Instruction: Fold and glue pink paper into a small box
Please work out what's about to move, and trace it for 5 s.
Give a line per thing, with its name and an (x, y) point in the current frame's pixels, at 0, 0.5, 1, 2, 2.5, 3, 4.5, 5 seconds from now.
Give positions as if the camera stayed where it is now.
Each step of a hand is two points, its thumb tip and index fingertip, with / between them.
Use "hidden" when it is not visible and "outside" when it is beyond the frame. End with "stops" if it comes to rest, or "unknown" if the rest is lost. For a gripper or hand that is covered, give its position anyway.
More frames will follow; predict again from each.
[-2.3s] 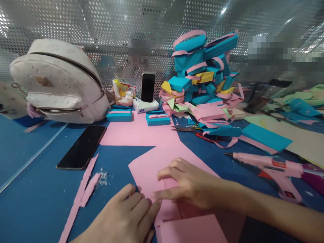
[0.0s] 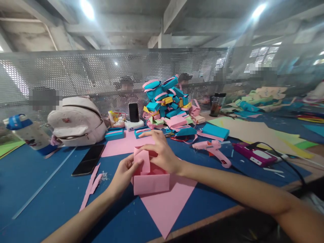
pink paper box: (151, 174) (152, 179) (152, 182) (152, 182) (152, 181) (148, 178) stops
left hand: (144, 158)/(147, 155) (147, 164)/(145, 174) (147, 165)/(151, 166) (144, 162)/(148, 166) (144, 162)/(150, 160) (140, 161)/(146, 156) (137, 161)/(144, 167) (137, 159)/(132, 175)
right hand: (145, 153)/(136, 151) (138, 159)/(131, 153) (139, 161)/(138, 162) (136, 161)/(135, 161) (138, 162)/(139, 160) (136, 161)/(137, 159) (139, 154)/(143, 156) (137, 154)/(143, 158)

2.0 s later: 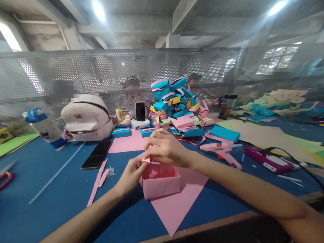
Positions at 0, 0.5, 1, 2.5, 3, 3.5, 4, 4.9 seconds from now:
pink paper box: (160, 179) (160, 178) (156, 175) (155, 175) (154, 175) (146, 165) (148, 168) (147, 163)
left hand: (152, 158)/(156, 163) (153, 158)/(158, 157) (149, 157)/(154, 153) (146, 157)/(152, 164) (145, 155)/(140, 171) (135, 146)/(134, 138) (145, 151)/(143, 150) (141, 153)/(145, 153)
right hand: (145, 157)/(144, 157) (147, 159)/(147, 157) (145, 157)/(145, 155) (147, 151)/(151, 153) (145, 150)/(152, 155) (149, 142)/(147, 140) (145, 148)/(145, 146) (148, 147)/(150, 148)

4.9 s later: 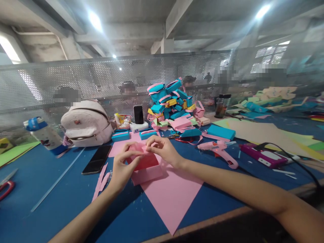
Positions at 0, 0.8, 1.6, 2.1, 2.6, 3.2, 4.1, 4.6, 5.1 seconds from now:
pink paper box: (145, 165) (143, 163) (143, 162) (143, 163) (143, 163) (143, 164) (141, 160) (140, 159) (144, 162)
left hand: (140, 155)/(144, 155) (137, 152)/(139, 151) (139, 152)/(139, 149) (142, 155)/(141, 155) (138, 151)/(138, 156) (139, 153)/(139, 156) (138, 151)/(134, 143) (138, 151)/(138, 146) (142, 144)/(142, 148)

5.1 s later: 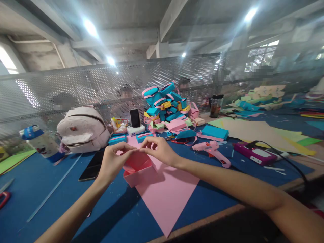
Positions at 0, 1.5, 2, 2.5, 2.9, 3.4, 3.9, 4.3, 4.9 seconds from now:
pink paper box: (138, 167) (146, 170) (145, 167) (144, 168) (145, 169) (139, 161) (141, 163) (142, 163) (144, 164)
left hand: (136, 149)/(136, 153) (140, 149)/(138, 160) (144, 155)/(141, 160) (144, 156)/(140, 162) (145, 157)/(140, 163) (138, 150)/(136, 151) (134, 149)/(130, 140) (135, 150)/(133, 145) (137, 153)/(136, 143)
right hand: (139, 150)/(141, 151) (139, 147)/(145, 150) (140, 151)/(152, 151) (144, 145)/(147, 147) (143, 145)/(147, 148) (144, 145)/(147, 147) (144, 146)/(148, 148) (145, 146)/(145, 145) (148, 148)/(145, 148)

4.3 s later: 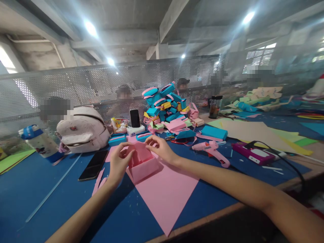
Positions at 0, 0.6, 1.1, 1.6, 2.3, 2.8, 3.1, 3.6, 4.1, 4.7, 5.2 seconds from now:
pink paper box: (143, 163) (145, 164) (144, 163) (144, 163) (147, 167) (145, 165) (148, 171) (142, 165) stops
left hand: (135, 150)/(133, 145) (138, 152)/(137, 143) (132, 159)/(141, 152) (131, 159)/(141, 153) (138, 152)/(143, 152) (142, 154)/(140, 160) (144, 157)/(139, 163) (138, 151)/(139, 150) (137, 150)/(136, 145) (137, 151)/(136, 143) (138, 152)/(135, 148)
right hand: (145, 146)/(145, 144) (149, 148)/(145, 148) (149, 149)/(144, 150) (149, 149)/(147, 151) (144, 148)/(145, 149) (143, 148)/(145, 150) (145, 147)/(149, 151) (145, 147)/(147, 150) (146, 147)/(147, 149) (145, 148)/(145, 147) (143, 153)/(143, 148)

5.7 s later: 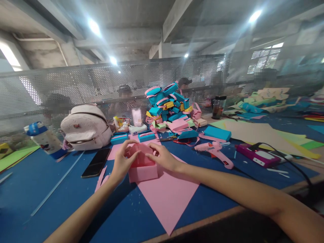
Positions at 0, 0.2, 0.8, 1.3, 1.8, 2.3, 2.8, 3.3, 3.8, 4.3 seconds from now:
pink hot glue gun: (214, 151) (214, 151) (214, 151) (212, 145) (178, 149) (173, 149) (172, 151) (173, 151) (175, 152) (177, 154)
left hand: (140, 150)/(138, 143) (140, 150)/(140, 145) (141, 144)/(139, 144) (136, 149)/(139, 149) (135, 153)/(141, 152) stops
right hand: (145, 154)/(143, 150) (158, 158)/(152, 146) (226, 160)/(226, 157) (209, 150)/(210, 155) (175, 149)/(174, 152) (172, 151)/(170, 152) (172, 152)/(173, 154) (173, 152)/(174, 154) (174, 153)/(177, 155) (178, 155)/(179, 156)

